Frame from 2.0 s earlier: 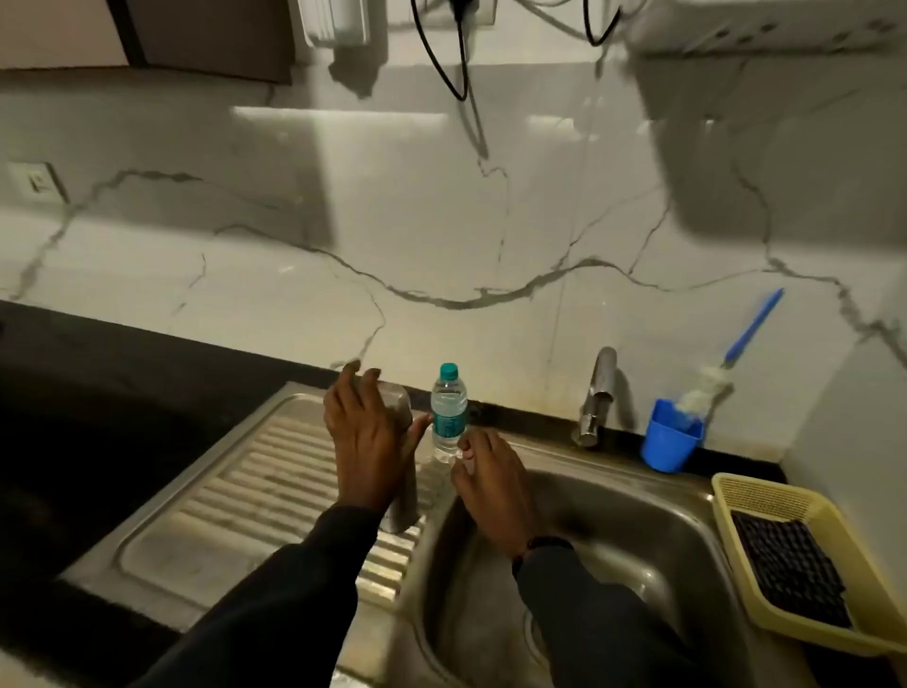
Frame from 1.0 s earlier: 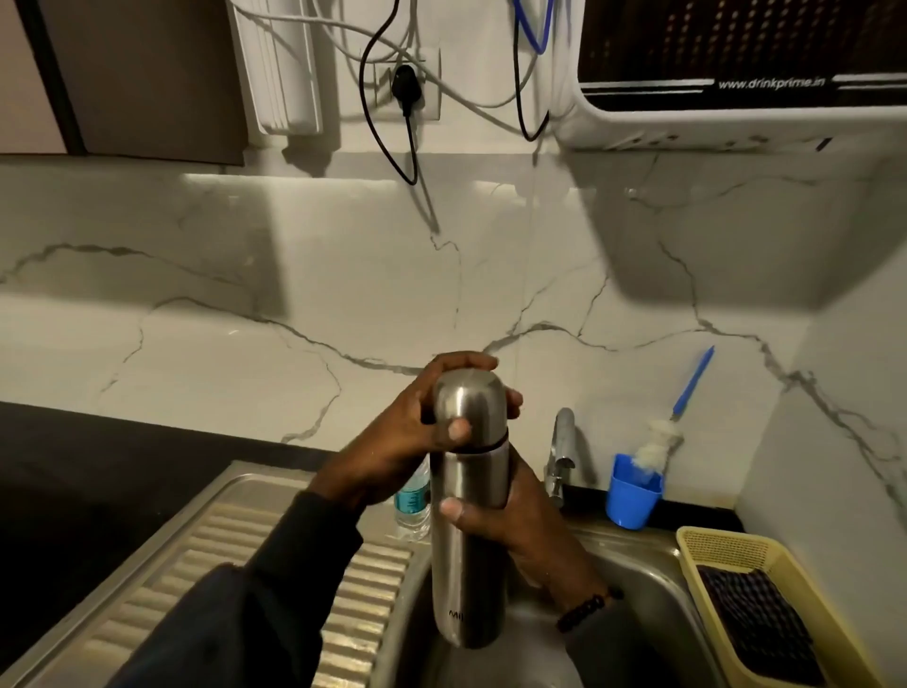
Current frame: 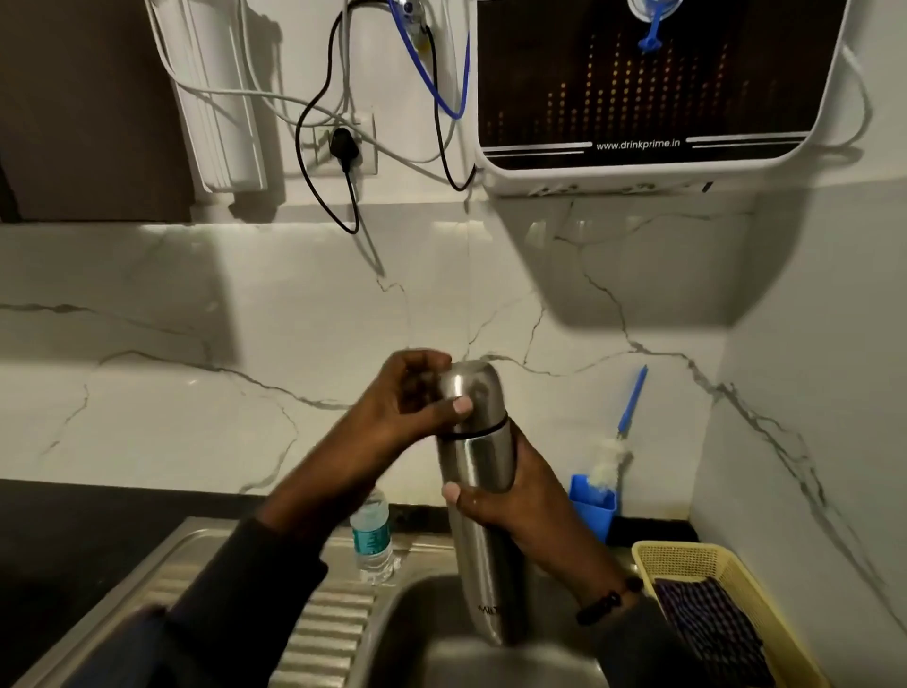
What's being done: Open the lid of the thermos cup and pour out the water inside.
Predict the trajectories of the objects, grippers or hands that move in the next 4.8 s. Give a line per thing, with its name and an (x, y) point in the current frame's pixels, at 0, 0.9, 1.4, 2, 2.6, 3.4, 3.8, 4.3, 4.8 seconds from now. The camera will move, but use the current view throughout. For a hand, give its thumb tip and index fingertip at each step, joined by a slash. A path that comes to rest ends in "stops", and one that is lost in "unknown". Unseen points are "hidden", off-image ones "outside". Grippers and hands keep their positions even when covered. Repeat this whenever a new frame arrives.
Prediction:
stainless steel thermos body: (485, 532) (485, 508) (474, 540) (427, 619) (388, 659) (433, 619) (471, 573) (472, 537) (470, 562)
steel thermos cup lid: (469, 396) (456, 394) (382, 405) (282, 632) outside hidden hidden hidden hidden
black thermos stopper: hidden hidden (450, 428) (407, 498) (380, 539) (421, 461) (445, 444) (431, 438) (429, 444)
left hand: (477, 405)/(460, 360) (481, 407)/(459, 373) (416, 402)/(386, 392) (322, 655)/(277, 615) outside/(260, 686) (460, 476)/(455, 454) (469, 450)/(457, 424) (479, 445)/(440, 422) (474, 462)/(448, 421)
right hand: (436, 496)/(460, 431) (429, 485)/(472, 429) (420, 514)/(460, 458) (378, 594)/(415, 535) (342, 638)/(381, 564) (393, 576)/(411, 503) (419, 535)/(444, 482) (413, 528)/(447, 462) (411, 543)/(448, 473)

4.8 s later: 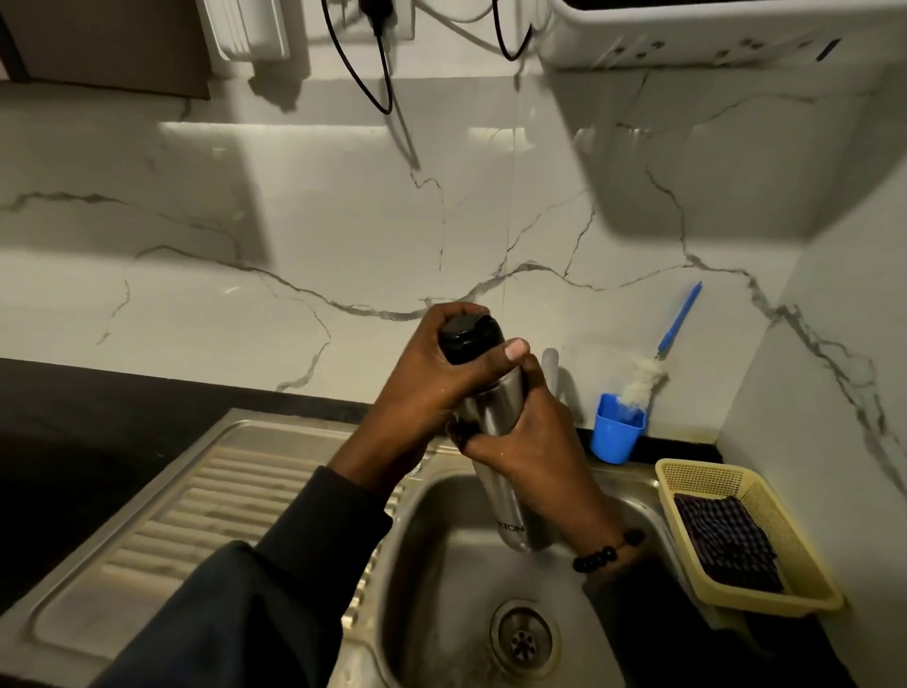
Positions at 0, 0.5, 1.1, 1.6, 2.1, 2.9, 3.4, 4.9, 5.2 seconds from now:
stainless steel thermos body: (506, 454) (507, 450) (495, 476) (443, 524) (422, 536) (504, 543) (605, 559) (624, 505) (623, 503)
black thermos stopper: (469, 338) (464, 338) (364, 376) (321, 584) (306, 640) (312, 646) stops
left hand: (518, 356)/(490, 317) (506, 350)/(456, 325) (405, 385)/(367, 365) (357, 607)/(331, 563) (339, 659)/(314, 617) (425, 635)/(418, 640) (452, 684)/outside (453, 682)/outside (448, 684)/outside
right hand: (446, 433)/(488, 369) (445, 435)/(485, 372) (443, 464)/(480, 405) (396, 521)/(423, 456) (376, 539)/(400, 465) (458, 539)/(481, 469) (566, 589)/(556, 505) (591, 536)/(567, 468) (591, 535)/(566, 468)

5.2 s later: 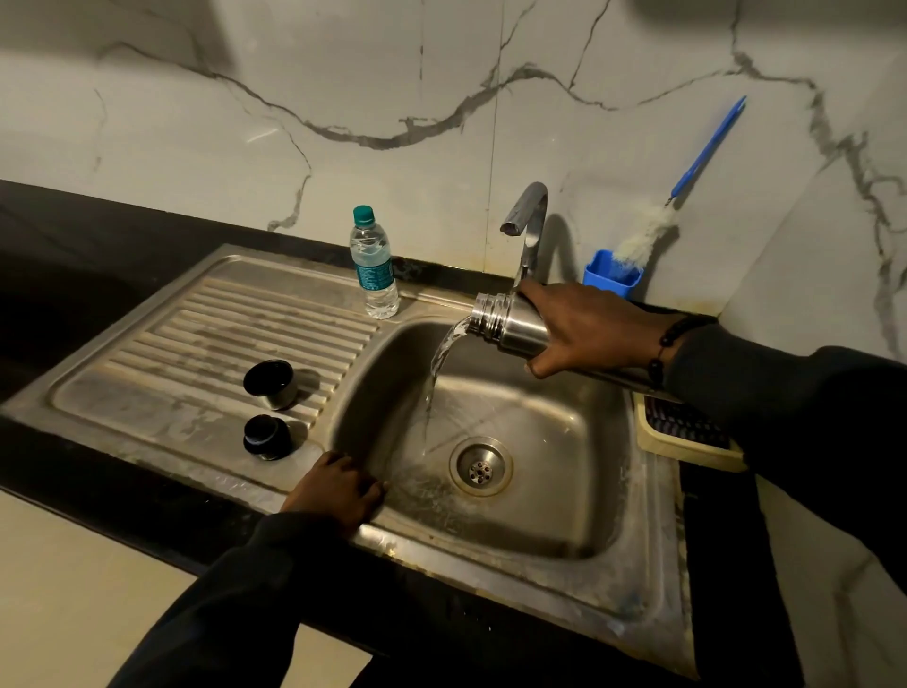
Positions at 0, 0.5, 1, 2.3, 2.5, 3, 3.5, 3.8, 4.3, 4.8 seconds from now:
stainless steel thermos body: (564, 340) (563, 336) (562, 332) (563, 319) (564, 318) (568, 314) (573, 304) (573, 293) (579, 277) (583, 274)
right hand: (523, 368)/(512, 302) (525, 365)/(512, 299) (521, 362)/(506, 294) (527, 353)/(511, 285) (526, 354)/(510, 287) (532, 351)/(516, 287) (535, 342)/(518, 275) (538, 335)/(519, 267) (540, 319)/(516, 244) (544, 316)/(513, 237)

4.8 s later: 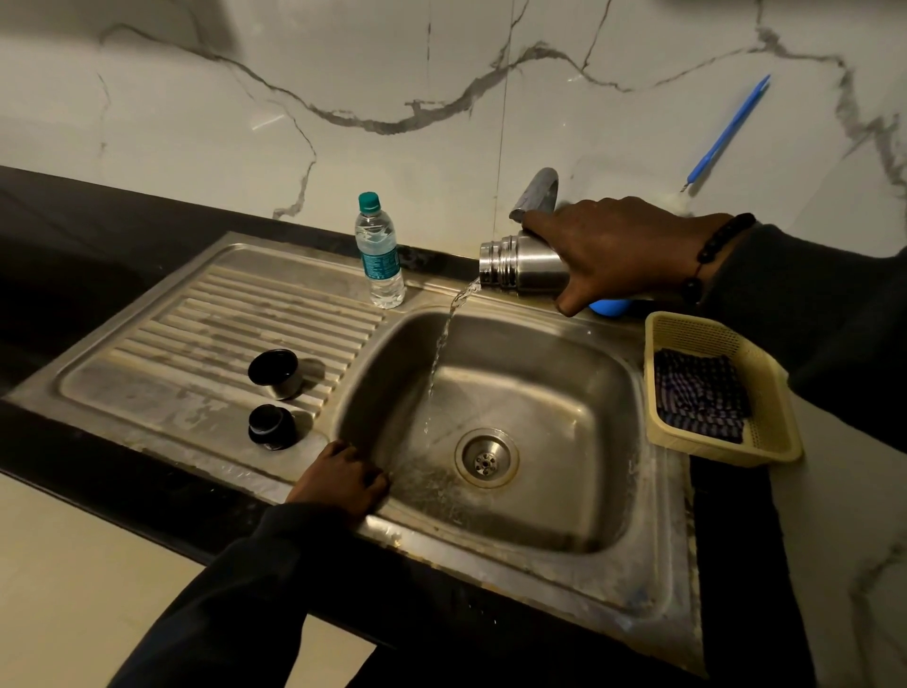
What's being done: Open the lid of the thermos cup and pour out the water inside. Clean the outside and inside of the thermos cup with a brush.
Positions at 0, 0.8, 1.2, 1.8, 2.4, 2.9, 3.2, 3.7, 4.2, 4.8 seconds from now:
stainless steel thermos body: (595, 262) (606, 263) (608, 272) (609, 268) (581, 314) (508, 361) (478, 353) (481, 332) (488, 334) (503, 317)
left hand: (394, 469)/(378, 481) (389, 479)/(388, 474) (395, 473)/(391, 475) (391, 478)/(367, 503) (385, 483)/(366, 512) (387, 498)/(374, 508) (464, 430)/(439, 372) (506, 380)/(481, 316) (510, 374)/(486, 323) (523, 360)/(503, 288)
right hand: (554, 306)/(523, 224) (562, 310)/(527, 234) (566, 323)/(536, 259) (567, 332)/(524, 276) (540, 374)/(492, 331) (465, 386)/(448, 322) (443, 364)/(462, 290) (474, 326)/(484, 266) (626, 223)/(615, 212) (658, 199)/(635, 199)

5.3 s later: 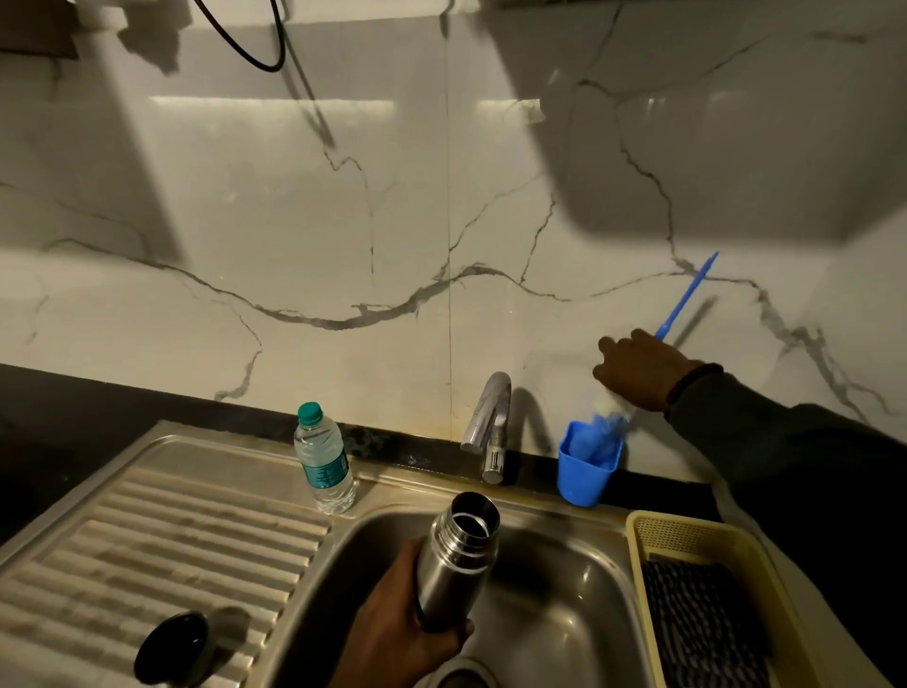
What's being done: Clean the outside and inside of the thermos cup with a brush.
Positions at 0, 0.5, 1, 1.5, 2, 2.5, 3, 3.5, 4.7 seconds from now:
stainless steel thermos body: (453, 570) (437, 569) (382, 557) (380, 557) (386, 555) (383, 544) (399, 568) (400, 559) (396, 533)
blue and white bottle brush: (642, 362) (719, 413) (645, 509) (628, 568) (610, 547) (556, 545) (515, 619) (555, 615) (598, 587)
left hand: (477, 636)/(448, 540) (465, 635)/(440, 543) (424, 611)/(381, 527) (416, 609)/(375, 510) (416, 605)/(378, 500) (423, 592)/(375, 477) (418, 542)/(389, 459) (429, 527)/(400, 439) (457, 568)/(415, 464)
right hand: (637, 362)/(626, 366) (662, 392)/(670, 382) (594, 475)/(606, 473) (577, 545)/(575, 529) (540, 533)/(545, 478) (532, 525)/(539, 479) (470, 581)/(484, 545) (521, 597)/(533, 495) (590, 581)/(554, 481)

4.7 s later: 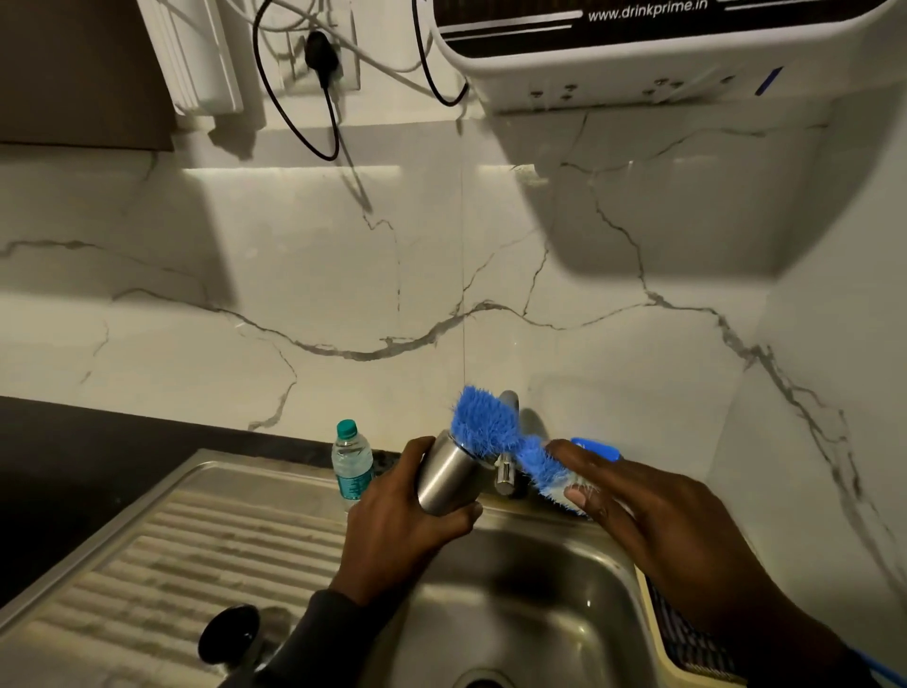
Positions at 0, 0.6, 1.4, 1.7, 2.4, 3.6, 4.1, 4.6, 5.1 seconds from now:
stainless steel thermos body: (438, 494) (431, 499) (405, 439) (443, 466) (453, 477) (447, 486) (415, 469) (437, 472) (419, 471)
blue and white bottle brush: (588, 499) (575, 514) (574, 606) (527, 463) (511, 407) (531, 455) (532, 523) (543, 447) (533, 538)
left hand: (486, 516)/(450, 444) (471, 476)/(436, 423) (370, 377)/(411, 390) (430, 405)/(432, 394) (412, 406)/(448, 412) (434, 412)/(478, 440) (389, 400)/(433, 416) (397, 399)/(447, 426) (389, 463)/(416, 472)
right hand: (582, 494)/(555, 432) (553, 509)/(548, 458) (552, 581)/(550, 509) (496, 455)/(505, 389) (485, 404)/(479, 341) (518, 451)/(493, 401) (537, 516)/(490, 477) (525, 433)/(529, 384) (498, 527)/(499, 455)

